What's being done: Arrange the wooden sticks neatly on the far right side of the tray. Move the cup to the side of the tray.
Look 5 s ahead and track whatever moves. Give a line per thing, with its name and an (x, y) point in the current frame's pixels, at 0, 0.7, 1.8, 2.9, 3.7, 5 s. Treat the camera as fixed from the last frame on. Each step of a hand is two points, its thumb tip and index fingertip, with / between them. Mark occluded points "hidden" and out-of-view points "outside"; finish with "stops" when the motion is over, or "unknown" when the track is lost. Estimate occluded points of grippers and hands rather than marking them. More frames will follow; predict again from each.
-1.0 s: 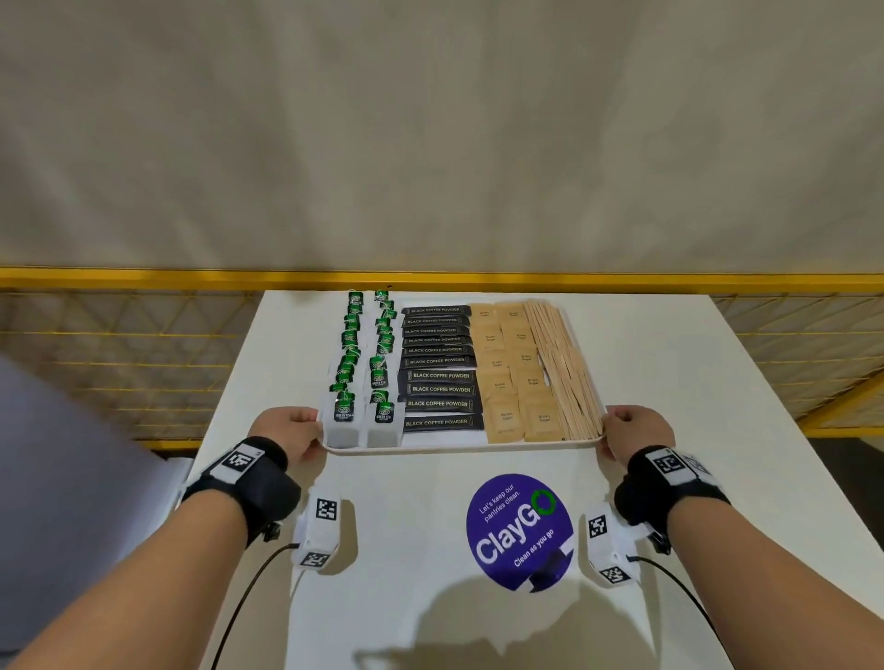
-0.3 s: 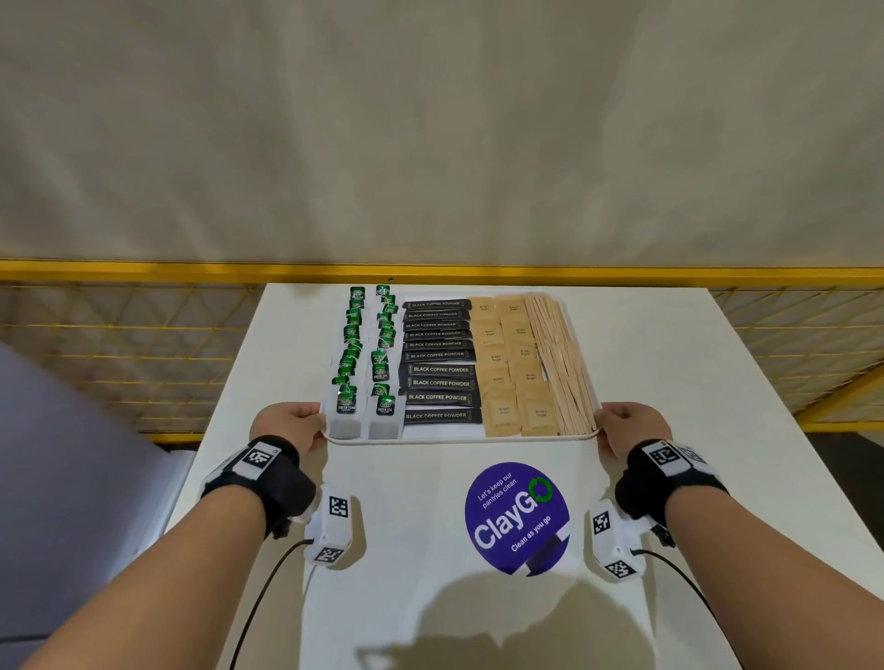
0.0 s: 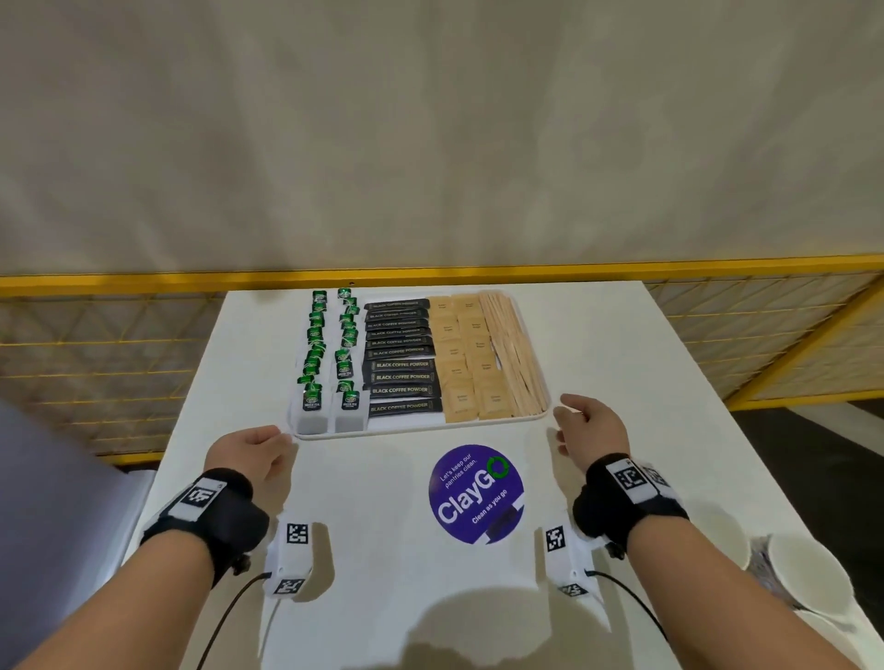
white cup with dark floral pattern: (826, 645) (826, 645) (779, 662) (561, 319) (547, 298) (548, 297)
white cup with blue pattern: (717, 539) (717, 539) (680, 555) (504, 428) (501, 409) (564, 396)
left hand: (285, 441)/(287, 449) (514, 643)/(528, 641) (666, 589)/(696, 610) (488, 465)/(511, 477) (490, 446)/(506, 453) (545, 463)/(541, 451)
right hand: (561, 408)/(559, 399) outside outside (582, 333)/(574, 339) (565, 310)/(569, 313) (540, 408)/(562, 379)

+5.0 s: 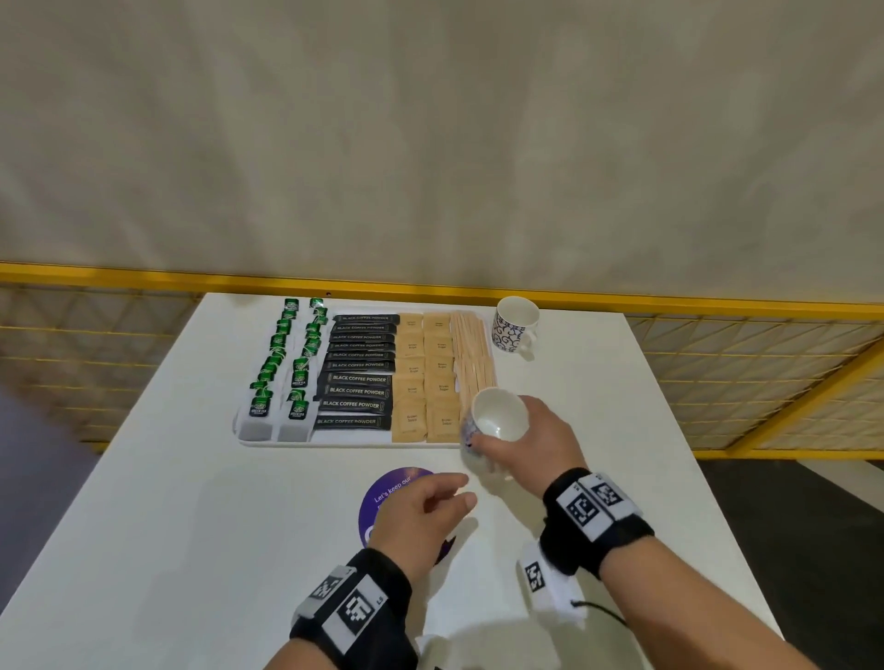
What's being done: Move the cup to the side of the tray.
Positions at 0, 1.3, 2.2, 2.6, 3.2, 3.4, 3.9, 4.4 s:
white cup with blue pattern: (496, 426) (525, 367) stops
white cup with blue medallion pattern: (709, 639) (709, 639) (709, 639) (709, 639) (718, 636) (718, 635) (626, 539) (535, 420)
left hand: (470, 494)/(470, 481) (403, 518)/(410, 509) (344, 565)/(358, 558) outside outside outside outside outside
right hand: (470, 435)/(500, 408) (506, 375)/(532, 354) (655, 411)/(643, 407) (802, 655)/(790, 612) outside outside (666, 588)/(663, 613) (551, 447)/(545, 455)

